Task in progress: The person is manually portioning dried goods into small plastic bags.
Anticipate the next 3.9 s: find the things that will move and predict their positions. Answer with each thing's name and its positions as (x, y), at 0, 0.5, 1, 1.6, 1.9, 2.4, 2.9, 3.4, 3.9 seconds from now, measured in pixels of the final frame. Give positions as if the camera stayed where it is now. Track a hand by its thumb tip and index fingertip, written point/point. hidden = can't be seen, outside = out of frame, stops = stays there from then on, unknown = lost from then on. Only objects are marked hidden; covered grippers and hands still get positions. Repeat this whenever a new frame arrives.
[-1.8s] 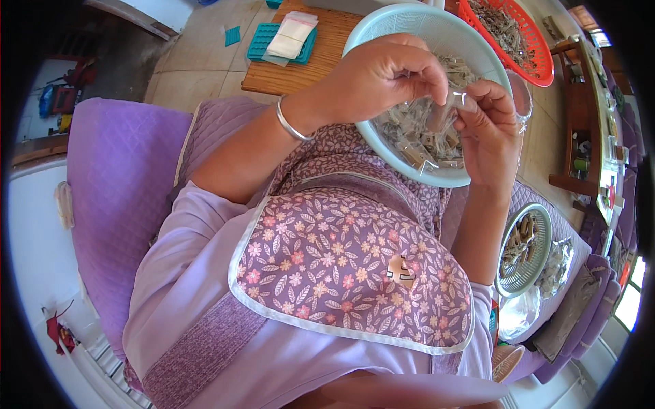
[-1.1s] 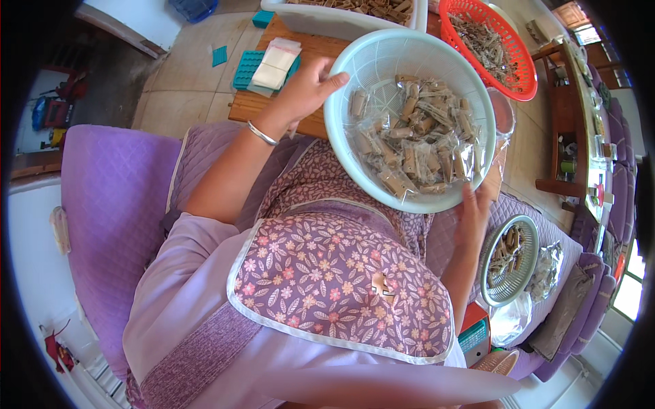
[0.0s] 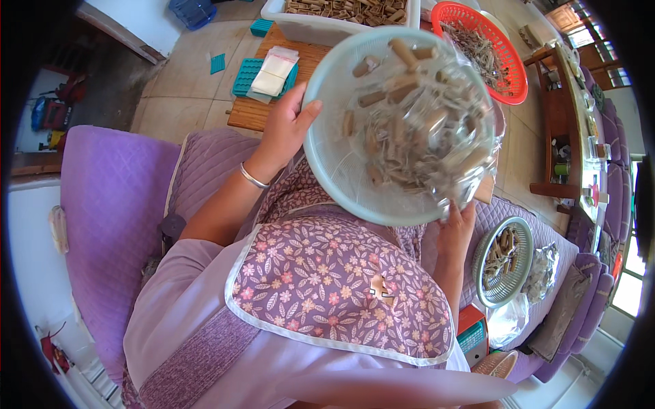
bundle of small clear plastic bags: hidden (279, 149) (291, 181) (365, 123) (395, 140) (378, 107) (405, 130) (345, 108) (385, 183)
small clear plastic bag: hidden hidden hidden hidden hidden (409, 150) (402, 169) (411, 149) (402, 172)
left hand: (322, 105)/(321, 89) (295, 105)/(287, 94) (306, 190)/(312, 173) (380, 131)/(391, 124) (407, 158)/(413, 130) (376, 119)/(387, 115) (425, 153)/(419, 130) (379, 126)/(387, 113) (379, 181)/(394, 172)
right hand: (453, 198)/(457, 186) (473, 198)/(488, 189) (380, 126)/(370, 117) (451, 152)/(458, 147) (403, 153)/(411, 150) (432, 145)/(435, 145) (414, 153)/(422, 150) (418, 154)/(434, 137) (407, 182)/(421, 167)

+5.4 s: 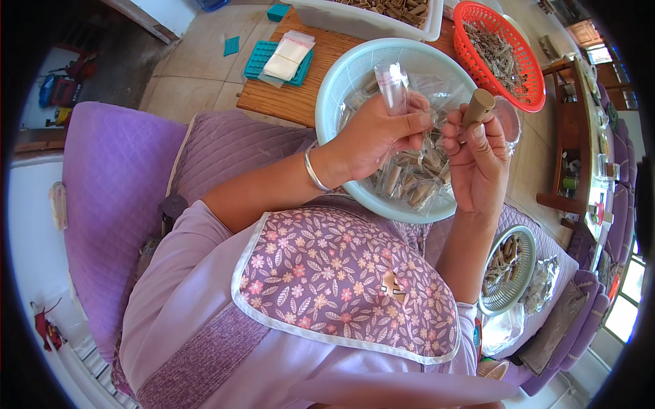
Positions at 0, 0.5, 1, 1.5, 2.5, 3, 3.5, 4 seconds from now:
bundle of small clear plastic bags: (393, 90) (387, 102) (367, 91) (372, 94) (415, 145) (406, 113) (405, 114) (406, 119)
small clear plastic bag: (422, 128) (420, 113) (400, 119) (407, 117) (422, 118) (422, 129) (419, 132) (420, 137)
short brown dried stick: (477, 109) (471, 139) (431, 132) (441, 140) (427, 123) (421, 126) (415, 130) hidden
left hand: (427, 114)/(428, 107) (418, 106)/(409, 87) (400, 112)/(395, 100) (396, 107)/(397, 98) (401, 131)/(418, 109) (406, 132)/(418, 103) (411, 139)/(422, 114) (414, 146)/(424, 103)
right hand: (479, 124)/(471, 109) (458, 150)/(468, 132) (432, 141)/(437, 131) (442, 150)/(448, 141) (439, 136)/(440, 117) (436, 128)/(436, 116) (431, 136)/(433, 130) (435, 133)/(437, 126)

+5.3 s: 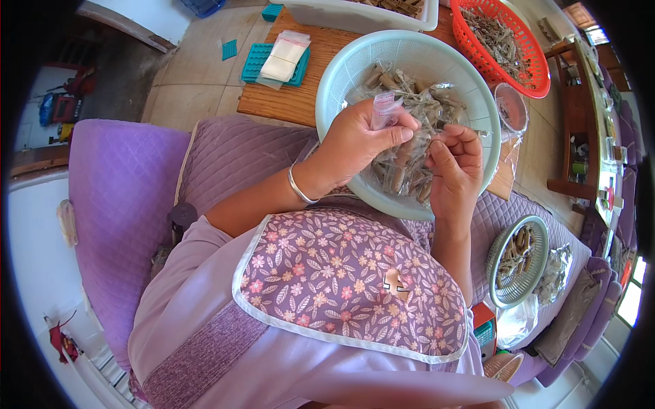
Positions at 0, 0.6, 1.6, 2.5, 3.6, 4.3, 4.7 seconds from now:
bundle of small clear plastic bags: (384, 111) (374, 134) (324, 74) (382, 112) (393, 160) (325, 82) (364, 65)
small clear plastic bag: hidden hidden (417, 139) (420, 130) (418, 148) (365, 92) (398, 86)
short brown dried stick: (405, 153) (403, 168) hidden hidden hidden hidden hidden
short brown dried stick: hidden hidden hidden hidden hidden (419, 72) (420, 95)
left hand: (409, 134)/(411, 128) (398, 150)/(400, 151) (360, 81)/(380, 80) (408, 138)/(401, 123) (387, 159)/(397, 154) (356, 86)/(361, 83) (408, 84)/(397, 65)
right hand: (439, 142)/(447, 130) (443, 150)/(441, 146) (402, 150)/(412, 144) (434, 134)/(433, 119) (431, 141)/(448, 122) (431, 77)/(436, 71) (454, 106)/(447, 100)

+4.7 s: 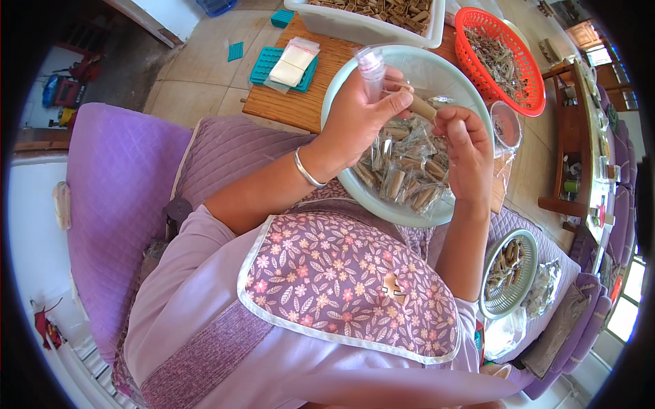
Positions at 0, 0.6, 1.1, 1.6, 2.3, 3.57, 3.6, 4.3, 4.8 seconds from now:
bundle of small clear plastic bags: (372, 76) (380, 98) (396, 105) (415, 152) (406, 137) (402, 116) (402, 116) (420, 118) (417, 116)
small clear plastic bag: (401, 97) (414, 109) (417, 115) (424, 113) (409, 118) (425, 131) (425, 131) (449, 135) (436, 137)
short brown dried stick: (421, 107) (418, 129) (452, 136) (429, 122) (409, 124) hidden hidden hidden hidden
left hand: (411, 96)/(402, 78) (410, 116)/(405, 95) (410, 124)/(409, 103) (399, 142)/(402, 133) (391, 135)/(397, 111) (414, 141)/(413, 107) (414, 141)/(413, 106) (427, 144)/(431, 115) (421, 139)/(422, 113)
right hand: (452, 119)/(445, 114) (445, 140)/(445, 130) (451, 145)/(466, 136) (439, 136)/(444, 122) (430, 141)/(425, 129) (429, 127)/(434, 118) (431, 124)/(438, 115) (468, 121)/(468, 124) (447, 134)/(453, 125)

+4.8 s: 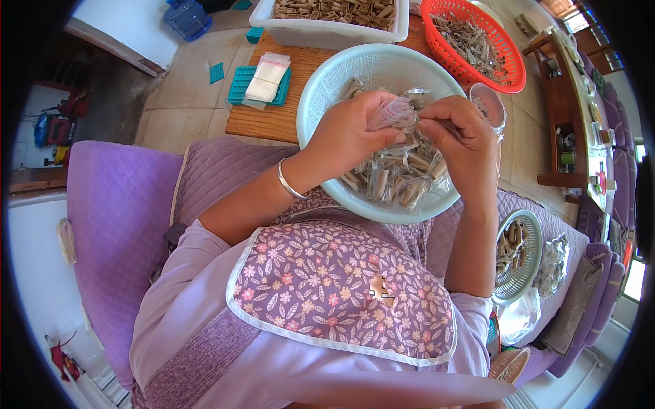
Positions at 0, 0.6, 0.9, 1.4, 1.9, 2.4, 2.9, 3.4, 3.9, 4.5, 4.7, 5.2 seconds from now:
bundle of small clear plastic bags: (391, 113) (393, 116) (399, 113) (377, 95) (379, 100) (378, 111) (386, 126) (380, 129) (379, 126) (377, 126) (377, 129) (367, 111)
small clear plastic bag: (411, 131) (406, 135) (404, 136) (399, 137) (399, 147) (395, 152) (388, 158) (385, 160) (385, 159) (386, 156) (384, 159) (381, 154)
short brown dried stick: hidden hidden hidden hidden (397, 146) (390, 159) (382, 167) (378, 167) (378, 165) stops
left hand: (397, 136)/(396, 109) (396, 141)/(398, 107) (402, 136)/(400, 102) (397, 120)/(394, 101) (399, 126)/(397, 108) (391, 132)/(379, 103) (388, 140)/(381, 106) (388, 143)/(381, 106) (387, 142)/(379, 105) (381, 142)/(373, 111) (382, 143)/(375, 110) (376, 133)/(366, 105)
right hand: (421, 126)/(425, 117) (419, 131)/(423, 123) (412, 124)/(423, 118) (406, 135)/(415, 122) (412, 139)/(425, 120) (412, 140)/(421, 129) (402, 146)/(406, 141) (403, 147)/(404, 145) (398, 150)/(401, 144) (401, 147)/(409, 138) (396, 145)/(402, 140) (397, 146)/(400, 139)

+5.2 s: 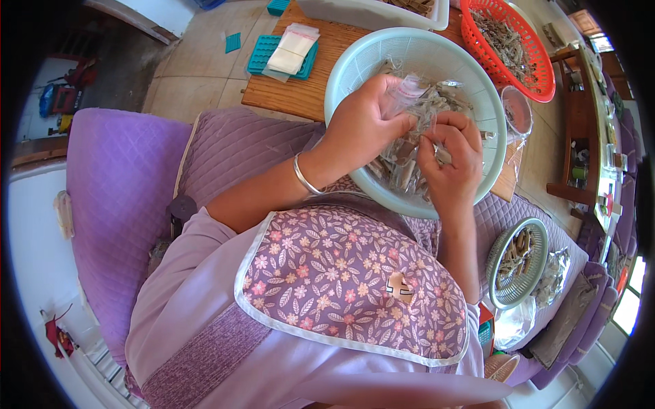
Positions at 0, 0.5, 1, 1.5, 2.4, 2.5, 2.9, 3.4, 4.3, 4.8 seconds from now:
bundle of small clear plastic bags: (402, 96) (406, 102) (406, 129) (409, 128) (404, 129) (403, 127) (404, 123) (413, 129) (403, 124) (388, 138)
small clear plastic bag: (413, 143) (415, 139) (423, 143) (422, 151) (421, 156) (422, 156) (423, 157) (425, 163) (425, 161) (430, 166)
short brown dried stick: (405, 150) (406, 156) (407, 162) (407, 168) (409, 173) (410, 174) (416, 173) (416, 177) (420, 172) (425, 176)
left hand: (409, 121)/(401, 90) (415, 127)/(406, 93) (414, 157)/(413, 101) (412, 159)/(417, 100) (418, 160)/(419, 95) (420, 159)/(419, 95) (421, 156)/(422, 107) (422, 158)/(425, 112) (419, 158)/(418, 136) (413, 155)/(417, 159)
right hand: (431, 137)/(436, 131) (426, 130)/(434, 126) (434, 120)/(434, 121) (445, 130)/(446, 118) (471, 146)/(475, 148) (458, 157)/(460, 157) (445, 157)/(448, 158) (445, 161)/(447, 156) (440, 162)/(456, 150) (453, 165)/(456, 155)

